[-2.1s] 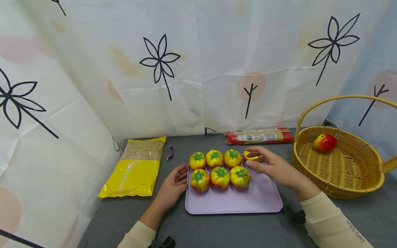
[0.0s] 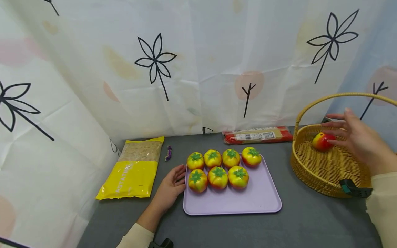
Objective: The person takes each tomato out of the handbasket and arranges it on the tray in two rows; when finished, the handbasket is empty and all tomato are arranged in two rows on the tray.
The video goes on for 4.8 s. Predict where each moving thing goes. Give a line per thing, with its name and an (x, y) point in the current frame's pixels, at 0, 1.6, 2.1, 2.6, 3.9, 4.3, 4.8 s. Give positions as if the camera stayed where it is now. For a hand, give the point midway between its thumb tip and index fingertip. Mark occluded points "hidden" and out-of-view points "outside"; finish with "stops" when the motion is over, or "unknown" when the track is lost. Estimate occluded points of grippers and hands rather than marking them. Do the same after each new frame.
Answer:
yellow-red tomato: (324, 142) (321, 145) (322, 146) hidden (316, 136) (302, 144) (277, 161)
right hand: (332, 113) (322, 140) (321, 142) unknown

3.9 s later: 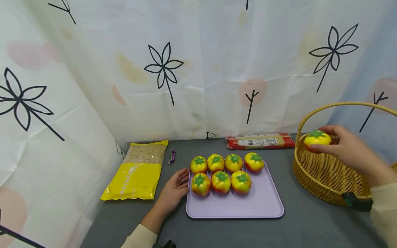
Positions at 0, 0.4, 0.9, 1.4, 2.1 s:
yellow-red tomato: (317, 141) (303, 149) (279, 165) (269, 178) (262, 181)
right hand: (316, 137) (301, 146) (278, 163) (267, 176) (262, 180)

